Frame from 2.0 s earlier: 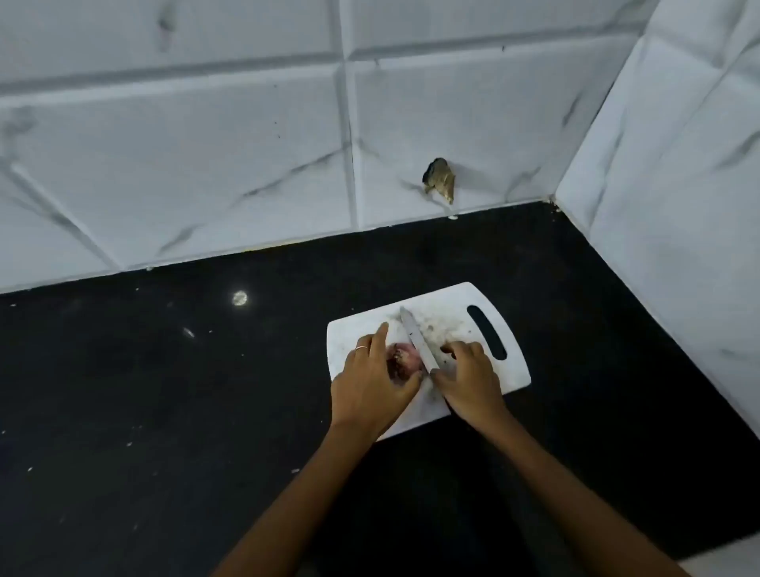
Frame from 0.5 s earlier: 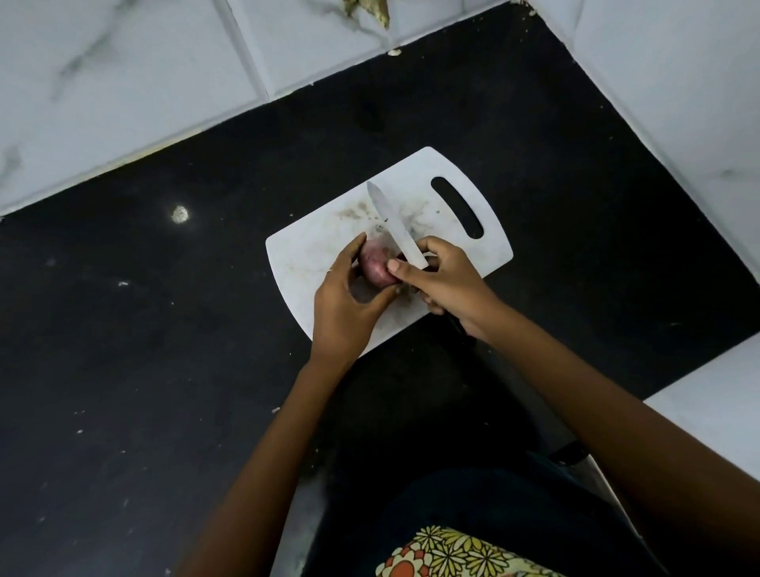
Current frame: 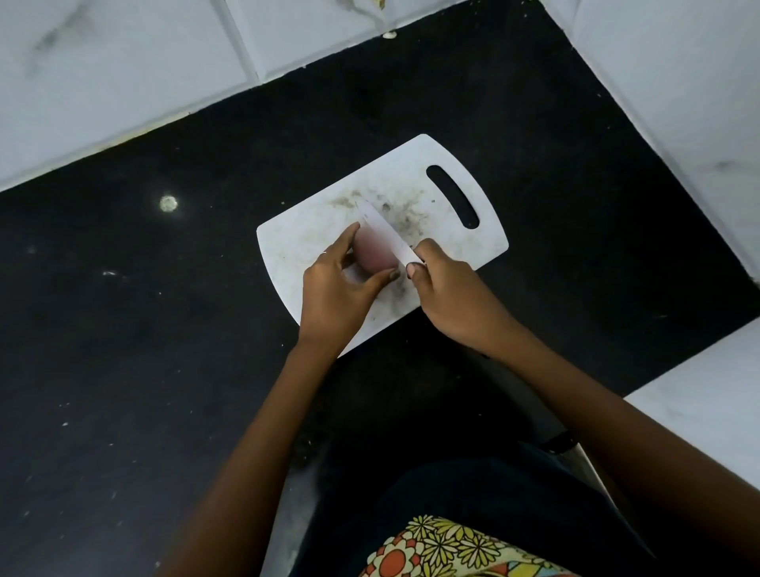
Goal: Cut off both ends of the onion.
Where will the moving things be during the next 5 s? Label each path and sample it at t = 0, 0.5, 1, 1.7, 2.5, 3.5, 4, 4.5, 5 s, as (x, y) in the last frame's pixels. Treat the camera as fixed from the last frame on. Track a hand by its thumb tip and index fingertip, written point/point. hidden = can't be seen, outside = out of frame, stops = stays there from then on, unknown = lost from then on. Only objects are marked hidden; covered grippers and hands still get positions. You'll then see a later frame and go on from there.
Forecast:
red onion: (373, 249) (374, 247) (376, 244) (381, 244) (385, 246) (366, 265) (361, 258) (368, 252) (377, 249)
black-handled kitchen knife: (401, 250) (393, 246) (397, 242) (399, 244) (413, 261) (419, 223) (405, 218) (459, 200) (409, 226)
onion end trimmings: hidden hidden hidden hidden hidden (400, 252) (398, 245) (424, 230) (427, 231)
left hand: (396, 272)/(361, 222) (397, 267)/(374, 233) (398, 264)/(369, 222) (399, 261)/(369, 213) (400, 264)/(369, 212) (399, 284)/(342, 233) (386, 264)/(338, 224) (393, 262)/(350, 216) (395, 264)/(360, 223)
right hand: (407, 261)/(414, 265) (413, 271)/(408, 260) (416, 271)/(411, 265) (411, 269)/(410, 265) (432, 288)/(426, 278) (413, 258)/(419, 236) (397, 246)/(412, 248) (427, 226)/(438, 227) (395, 242)/(390, 237)

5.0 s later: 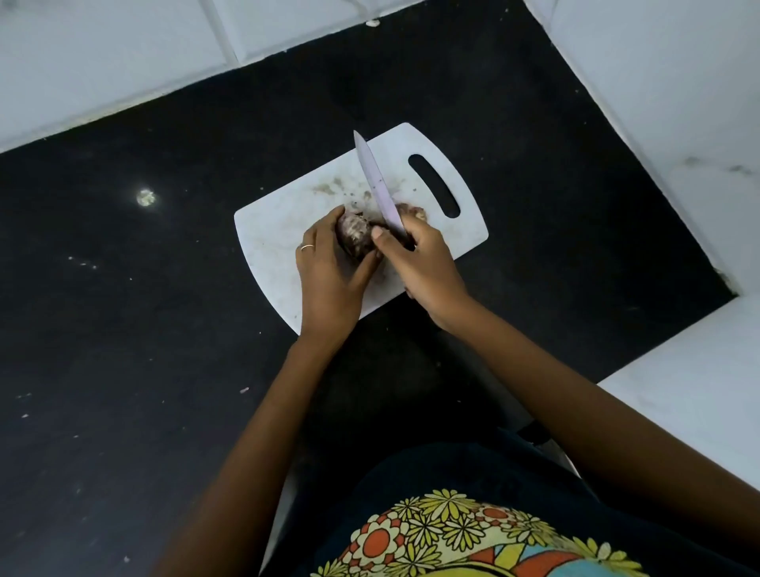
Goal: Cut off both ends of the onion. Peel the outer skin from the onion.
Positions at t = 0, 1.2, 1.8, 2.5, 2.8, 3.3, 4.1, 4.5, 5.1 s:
red onion: (357, 236) (353, 237) (352, 238) (337, 256) (333, 259) (335, 258) (335, 258) (335, 259) (324, 260)
black-handled kitchen knife: (389, 212) (377, 237) (386, 263) (384, 263) (383, 258) (427, 184) (441, 205) stops
onion end trimmings: (412, 214) (412, 214) (412, 214) (412, 214) (412, 214) (412, 214) (368, 226) (364, 241) (394, 258)
left hand: (375, 250)/(341, 208) (368, 257)/(336, 215) (369, 253)/(338, 210) (350, 277)/(316, 236) (356, 278)/(312, 232) (359, 269)/(306, 233) (359, 271)/(308, 237) (359, 271)/(311, 238) (351, 268)/(305, 238)
right hand: (375, 227)/(371, 223) (388, 264)/(385, 258) (399, 286)/(391, 276) (407, 292)/(402, 269) (401, 288)/(398, 287) (442, 210)/(439, 193) (369, 253)/(360, 222) (382, 249)/(374, 242) (405, 258)/(396, 257)

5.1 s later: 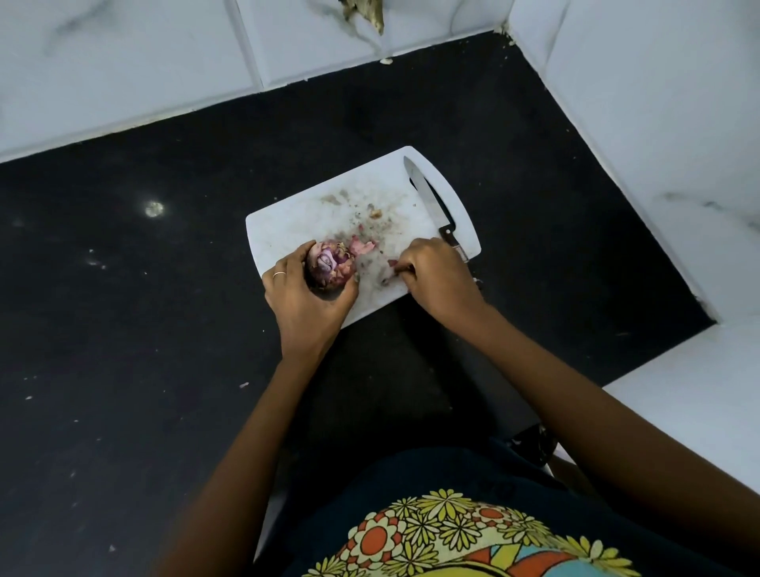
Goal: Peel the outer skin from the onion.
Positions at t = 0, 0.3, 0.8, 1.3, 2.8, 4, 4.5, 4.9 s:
red onion: (330, 265) (331, 268) (347, 276) (387, 290) (373, 303) (387, 311) (380, 319) (371, 318)
onion end trimmings: (395, 267) (402, 325) (402, 381) stops
papery onion skin: hidden hidden hidden (446, 305) (441, 357) (468, 381) (432, 317) (431, 379)
left hand: (355, 273)/(313, 245) (356, 276)/(316, 246) (378, 290)/(335, 251) (411, 316)/(380, 259) (352, 278)/(386, 281) (379, 289)/(395, 284) (375, 297)/(397, 289) (372, 299)/(376, 268)
right hand: (406, 268)/(397, 267) (406, 323)/(397, 320) (417, 320)/(407, 315) (415, 279)/(415, 265) (409, 310)/(409, 297) (400, 299)/(399, 282) (426, 286)/(430, 284) (438, 297)/(436, 295)

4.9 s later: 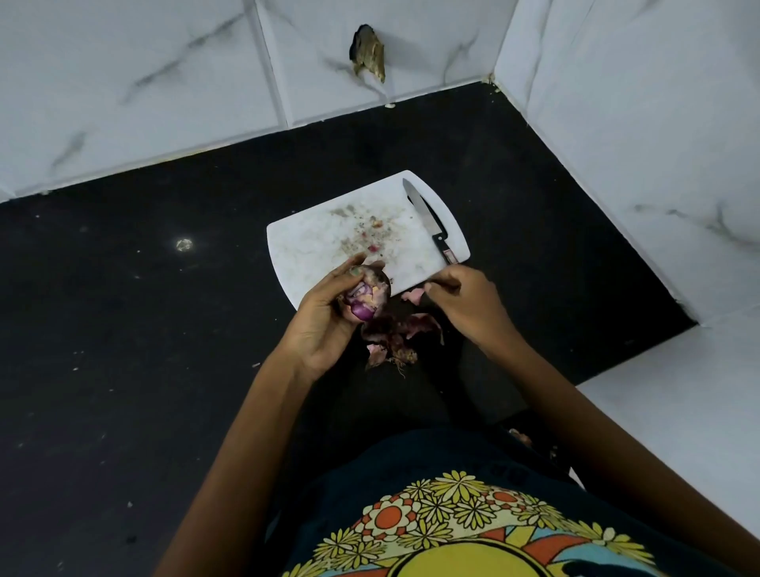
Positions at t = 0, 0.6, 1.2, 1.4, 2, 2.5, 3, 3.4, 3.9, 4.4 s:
red onion: (366, 294) (370, 291) (387, 268) (384, 278) (383, 279) (380, 274) (376, 274) (377, 277) stops
left hand: (366, 275)/(371, 254) (361, 266)/(378, 260) (376, 260)/(393, 258) (378, 267)/(390, 260) (379, 271)/(389, 261) (367, 262)/(385, 256) (380, 262)/(394, 261) (379, 264)/(395, 267) stops
right hand: (427, 286)/(425, 285) (418, 295)/(406, 294) (397, 276)/(406, 247) (401, 269)/(406, 255) (426, 259)/(417, 256) (421, 277)/(427, 277) (392, 268)/(396, 258) (418, 275)/(405, 260) (411, 271)/(413, 271) (402, 272)/(405, 274)

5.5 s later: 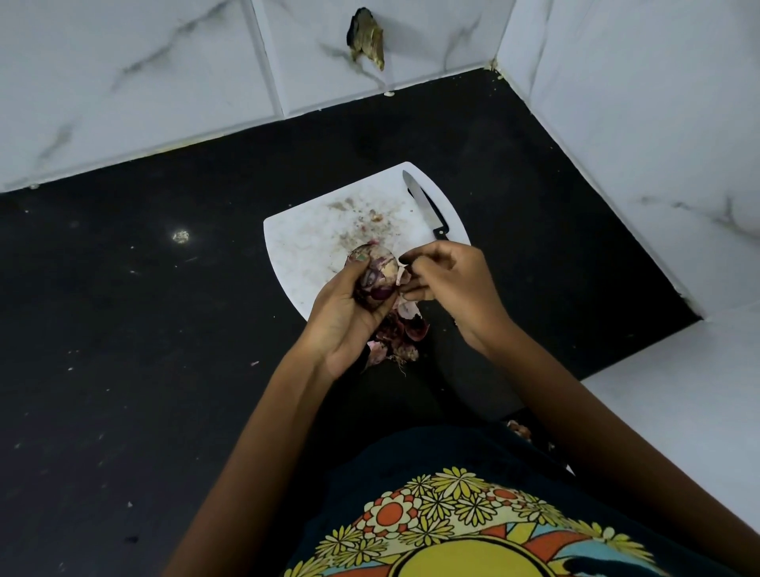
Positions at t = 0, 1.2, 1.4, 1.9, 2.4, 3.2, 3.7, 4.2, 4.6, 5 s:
left hand: (370, 258)/(387, 258) (373, 263)/(385, 268) (379, 267)/(378, 264) (379, 270)/(380, 262) (379, 272)/(385, 273) (365, 264)/(386, 268) (364, 259)/(392, 266) (349, 248)/(385, 265) (361, 257)/(385, 262) (367, 257)/(382, 262)
right hand: (411, 264)/(402, 261) (397, 263)/(399, 254) (398, 261)/(399, 252) (403, 267)/(400, 255) (400, 266)/(404, 261) (432, 274)/(424, 274) (393, 272)/(389, 256) (417, 297)/(404, 288) (389, 265)/(389, 257) (382, 276)/(393, 260)

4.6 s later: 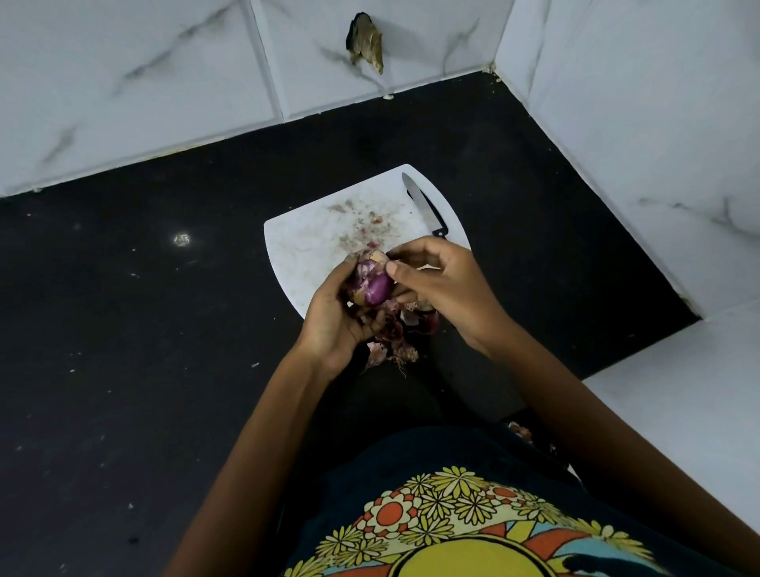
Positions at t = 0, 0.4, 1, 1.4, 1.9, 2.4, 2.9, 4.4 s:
red onion: (370, 281) (371, 287) (373, 284) (379, 276) (376, 271) (379, 272) (370, 272) (365, 266)
left hand: (360, 258)/(384, 263) (367, 258)/(382, 263) (389, 273)/(382, 261) (375, 275)/(379, 259) (379, 274)/(375, 244) (382, 275)/(376, 243) (371, 268)/(373, 248) (379, 272)/(369, 245)
right hand: (388, 266)/(389, 258) (381, 277)/(392, 261) (402, 268)/(396, 268) (403, 270)/(402, 258) (393, 273)/(400, 258) (409, 277)/(405, 263) (410, 273)/(414, 274) (388, 270)/(395, 271)

